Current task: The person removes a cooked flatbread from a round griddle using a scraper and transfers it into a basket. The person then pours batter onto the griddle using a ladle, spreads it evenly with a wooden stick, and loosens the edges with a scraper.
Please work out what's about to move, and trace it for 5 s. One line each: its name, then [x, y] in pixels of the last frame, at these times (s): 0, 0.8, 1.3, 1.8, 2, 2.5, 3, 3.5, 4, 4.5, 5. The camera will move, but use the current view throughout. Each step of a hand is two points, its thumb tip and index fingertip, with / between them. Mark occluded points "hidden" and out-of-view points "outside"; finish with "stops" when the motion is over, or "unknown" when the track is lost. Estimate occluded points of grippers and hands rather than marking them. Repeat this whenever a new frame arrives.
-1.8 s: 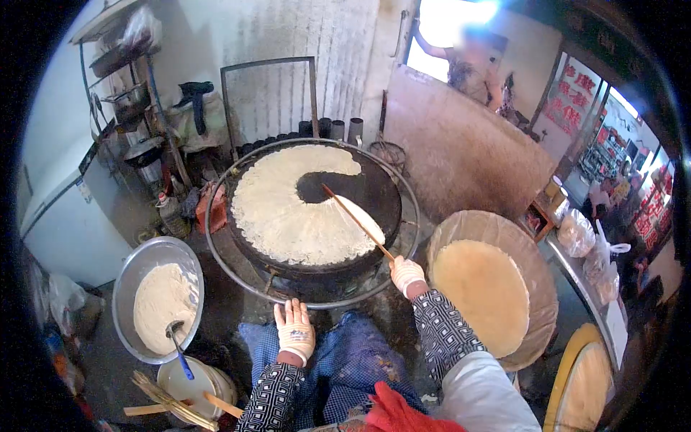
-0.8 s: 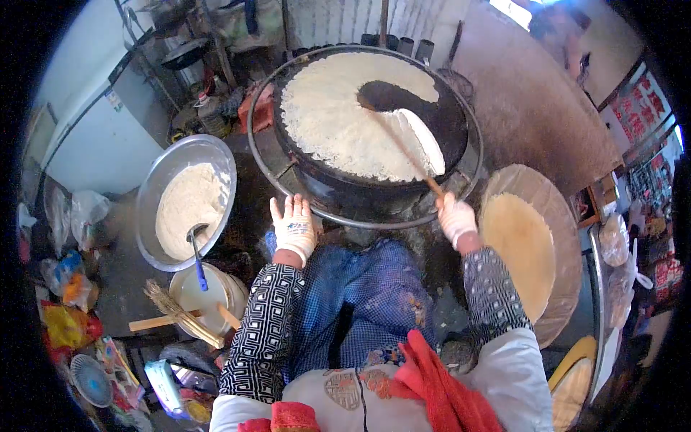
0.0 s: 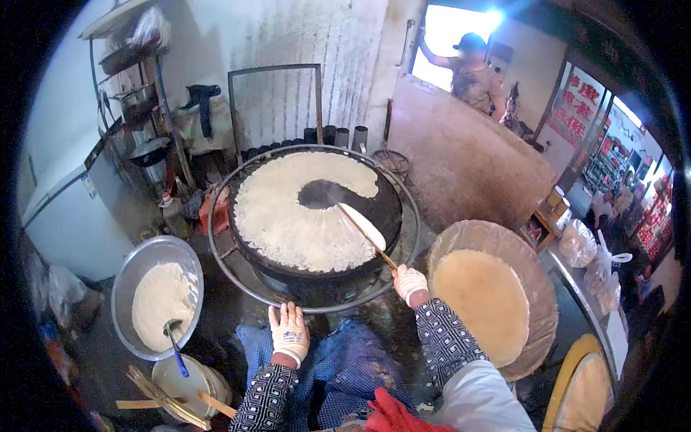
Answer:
thin wooden spreading stick: [367, 237] [350, 241] [364, 234] [359, 235] [346, 244] [364, 242] [336, 253] [350, 235] [331, 253] [348, 247] [362, 300]
round rotating griddle with metal ring: [313, 216] [305, 222] [307, 225] [300, 230] [298, 235] [301, 230] [323, 216] [308, 219] [315, 218] [311, 218] [308, 218]
left hand: [305, 328]/[296, 308] [276, 314]/[264, 297] [267, 310]/[254, 294] [299, 322]/[292, 305] [288, 318]/[284, 303] [273, 312]/[262, 296] [295, 310]/[284, 293] [295, 319]/[287, 300] [279, 314]/[270, 297] [307, 318]/[303, 302] [296, 319]/[288, 301]
right hand: [393, 273]/[400, 275] [388, 272]/[396, 273] [393, 274]/[400, 275] [389, 273]/[398, 275] [381, 280]/[390, 278] [384, 274]/[392, 279] [381, 284]/[388, 286] [377, 274]/[384, 279] [377, 284]/[384, 287] [374, 279]/[381, 282] [414, 338]/[423, 336]

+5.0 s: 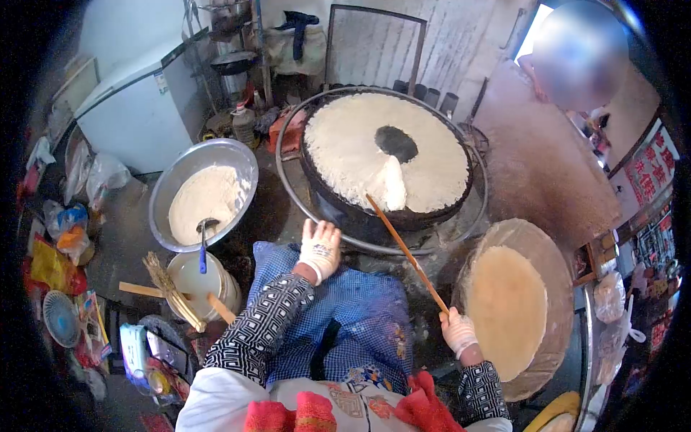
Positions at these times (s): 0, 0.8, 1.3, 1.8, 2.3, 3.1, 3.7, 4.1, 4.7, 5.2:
thin wooden spreading stick: [408, 255] [404, 189] [399, 175] [408, 177] [387, 181] [414, 172] [417, 173] [403, 178] [421, 176] [421, 168]
round rotating griddle with metal ring: [385, 156] [380, 160] [380, 159] [377, 160] [379, 159] [387, 158] [384, 156] [387, 157] [388, 162] [386, 169]
left hand: [338, 250]/[337, 229] [319, 233]/[318, 216] [298, 211]/[297, 199] [347, 238]/[347, 224] [333, 245]/[332, 226] [285, 199]/[282, 181] [315, 231]/[312, 212] [318, 213]/[314, 193] [324, 231]/[324, 230] [288, 192]/[288, 195]
right hand: [441, 313]/[449, 314] [434, 239]/[442, 242] [428, 227]/[437, 228] [433, 226]/[443, 229] [424, 228]/[433, 232] [435, 220]/[444, 224] [441, 221]/[448, 225] [436, 224]/[444, 229] [445, 227]/[452, 230] [443, 207]/[450, 220]

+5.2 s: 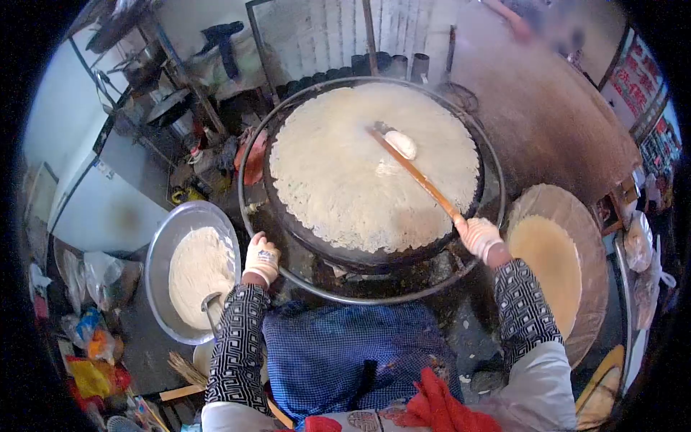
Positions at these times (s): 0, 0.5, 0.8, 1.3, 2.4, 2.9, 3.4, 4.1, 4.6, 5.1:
thin wooden spreading stick: [417, 176] [431, 200] [403, 197] [376, 223] [418, 259] [381, 245] [374, 211] [465, 190] [356, 253] [346, 266]
metal ladle with blue handle: [209, 314] [209, 314] [209, 314] [211, 320] [323, 178] [357, 202] [238, 246] [216, 311] stops
left hand: [271, 254]/[273, 256] [301, 281]/[300, 283] [405, 330]/[398, 307] [229, 352]/[213, 342] [335, 260]/[315, 230] [395, 249]/[389, 245] [226, 326]/[233, 338] [201, 328]/[194, 324] [289, 273]/[287, 262] [349, 304]/[343, 294]
right hand: [457, 220]/[468, 229] [446, 255]/[444, 240] [423, 244]/[419, 233] [398, 272]/[391, 258] [417, 318]/[409, 301] [400, 312]/[391, 302] [408, 277]/[404, 257] [462, 245]/[464, 227] [397, 319]/[398, 296] [394, 325]/[392, 306]

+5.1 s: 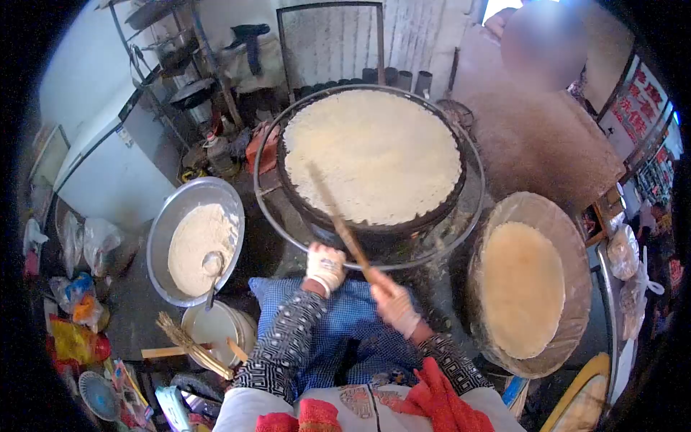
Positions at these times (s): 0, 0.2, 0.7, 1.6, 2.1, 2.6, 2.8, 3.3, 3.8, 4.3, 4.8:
thin wooden spreading stick: [342, 227] [436, 192] [387, 193] [413, 173] [433, 156] [426, 178] [430, 184] [451, 140] [426, 200] [248, 342] [221, 345]
long flat wooden scraper: [238, 351] [238, 351] [238, 351] [238, 351] [238, 351] [238, 351] [238, 351] [238, 351] [238, 351] [238, 351] [201, 360]
left hand: [341, 270]/[336, 261] [325, 265]/[321, 255] [393, 277]/[383, 265] [345, 269]/[341, 262] [277, 229]/[280, 209] [383, 278]/[379, 266] [343, 271]/[339, 263] [272, 222]/[276, 219] [279, 226]/[277, 227] [395, 327]/[388, 306] [387, 320]/[383, 302]
right hand: [379, 284]/[378, 267] [425, 252]/[428, 238] [419, 246]/[417, 223] [437, 236]/[439, 216] [451, 208]/[453, 188] [456, 240]/[453, 219] [463, 244]/[460, 224] [469, 174]/[470, 163] [446, 260]/[451, 241] [323, 361]/[318, 361] [231, 370]/[237, 372]

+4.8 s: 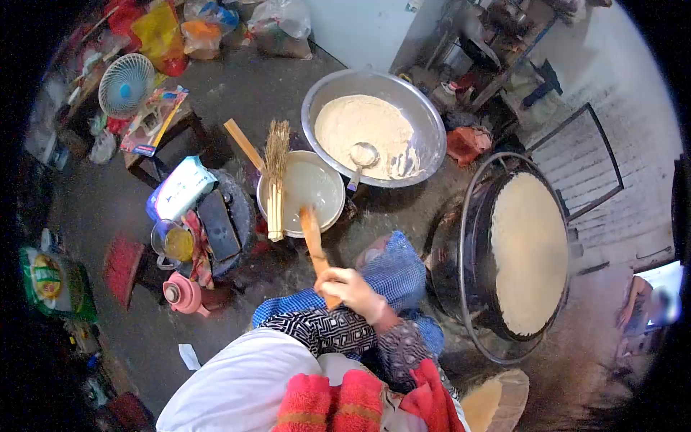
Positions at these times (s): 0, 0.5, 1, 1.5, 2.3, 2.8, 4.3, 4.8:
thin wooden spreading stick: [344, 269] [319, 248] stops
long flat wooden scraper: [317, 255] [423, 287] [542, 329] [497, 373] [464, 306] [497, 363] [496, 306] [493, 286]
left hand: [430, 365]/[438, 352] [419, 343]/[431, 334] [460, 355]/[478, 344] [491, 383]/[517, 370] [461, 294]/[483, 262] [500, 354]/[524, 344] [493, 306]/[513, 279] [453, 272]/[462, 256]
right hand: [323, 286]/[320, 289] outside [459, 392]/[452, 390] [425, 427]/[424, 418] [432, 377]/[443, 361] [454, 396]/[456, 391] [450, 368]/[455, 356] [451, 349]/[465, 337]

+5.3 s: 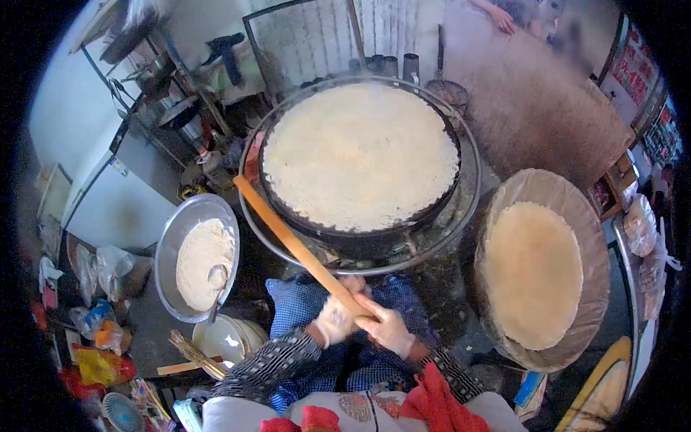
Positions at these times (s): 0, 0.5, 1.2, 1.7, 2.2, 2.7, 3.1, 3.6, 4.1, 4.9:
long flat wooden scraper: [299, 252] [424, 202] [322, 225] [415, 225] [344, 214] [353, 233] [382, 227] [417, 249] [365, 219] [448, 247]
left hand: [366, 313]/[367, 292] [425, 196]/[414, 165] [317, 221]/[298, 191] [405, 233]/[409, 184] [340, 212]/[332, 178] [292, 264]/[283, 247] [358, 281]/[344, 271] [413, 266]/[415, 221] [359, 213]/[353, 178] [436, 238]/[445, 199]
right hand: [362, 321]/[364, 298] [451, 284]/[451, 269] [377, 293]/[376, 270] [419, 331]/[430, 309] [376, 290]/[373, 273] [415, 304]/[418, 278] [418, 307]/[425, 285] [444, 356]/[454, 332] [393, 299]/[390, 286] [433, 341]/[440, 327]

